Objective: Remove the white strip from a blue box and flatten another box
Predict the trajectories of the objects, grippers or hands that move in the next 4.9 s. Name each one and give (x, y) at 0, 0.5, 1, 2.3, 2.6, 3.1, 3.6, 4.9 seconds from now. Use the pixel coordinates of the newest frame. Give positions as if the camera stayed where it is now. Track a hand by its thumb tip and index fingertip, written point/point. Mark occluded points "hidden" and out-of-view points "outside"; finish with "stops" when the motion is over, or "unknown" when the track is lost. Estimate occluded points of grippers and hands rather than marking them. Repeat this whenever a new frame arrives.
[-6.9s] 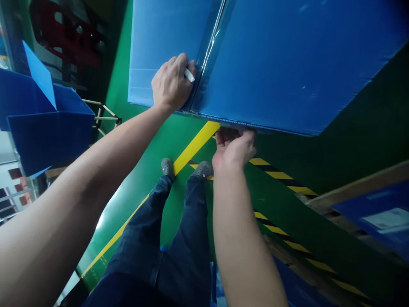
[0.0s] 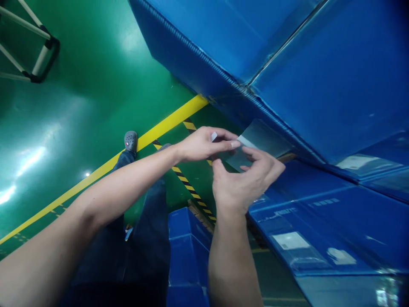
small folded white paper slip: (214, 136) (216, 134) (219, 131) (225, 134) (225, 139) (228, 135) (237, 141) (218, 137)
narrow white paper strip: (248, 143) (248, 143) (248, 143) (248, 143) (248, 143) (248, 143) (254, 141) (239, 144)
left hand: (246, 144)/(242, 146) (249, 142)/(247, 142) (256, 140)/(251, 141) (250, 139)/(245, 141) (262, 143)/(251, 141) (250, 138)/(246, 141) (263, 143)/(257, 143) (231, 140)/(229, 143)
right hand: (221, 156)/(240, 147) (241, 151)/(241, 147) (247, 148)/(243, 150) (249, 150)/(249, 152) (250, 150)/(249, 152) (261, 150)/(263, 155) (254, 150)/(255, 154) (259, 155)/(269, 158)

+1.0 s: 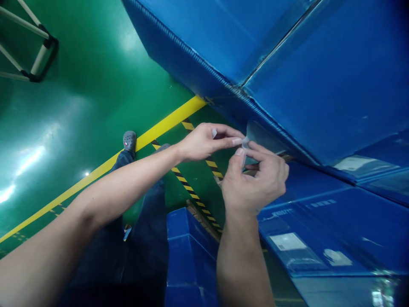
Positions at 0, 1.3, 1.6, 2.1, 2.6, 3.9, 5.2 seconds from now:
small folded white paper slip: (214, 132) (220, 135) (221, 140) (224, 136) (232, 142) (215, 138) (162, 153)
narrow white paper strip: (246, 141) (246, 141) (246, 141) (246, 141) (246, 142) (233, 145) (175, 165)
clear plastic label sleeve: (261, 141) (259, 144) (260, 142) (257, 146) (260, 146) (254, 151) (249, 129)
left hand: (250, 141)/(246, 142) (245, 140)/(240, 142) (255, 144)/(246, 142) (245, 139)/(241, 142) (257, 144)/(251, 144) (227, 141)/(225, 144) (166, 158)/(163, 157)
right hand: (242, 149)/(238, 151) (244, 151)/(244, 153) (244, 151)/(244, 153) (254, 151)/(257, 156) (248, 152)/(249, 155) (253, 156)/(263, 159) (223, 132)/(218, 131)

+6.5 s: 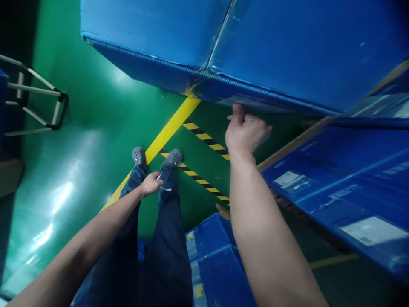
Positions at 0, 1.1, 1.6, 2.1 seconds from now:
small folded white paper slip: (158, 176) (154, 184) (143, 185) (134, 187)
narrow white paper strip: (166, 188) (149, 203) (143, 200) hidden
left hand: (162, 184)/(160, 181) (157, 188)/(153, 193) (151, 187)/(145, 191) (140, 190)/(137, 195)
right hand: (239, 103)/(230, 118) (262, 111)/(248, 124) (239, 133)/(240, 130) (232, 130)/(243, 112)

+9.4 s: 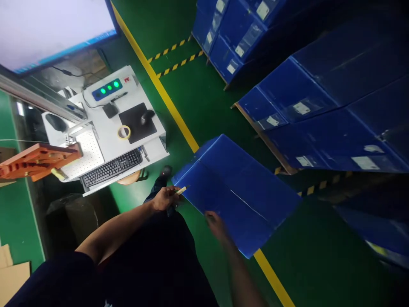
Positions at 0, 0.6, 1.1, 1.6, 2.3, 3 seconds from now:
yellow utility knife: (180, 191) (197, 162) (200, 159) (199, 157) (200, 158) (185, 170)
left hand: (182, 195)/(182, 190) (195, 162)/(196, 163) (198, 159)/(198, 162) (197, 156)/(196, 160) (197, 157)/(196, 161) (184, 171)/(184, 171)

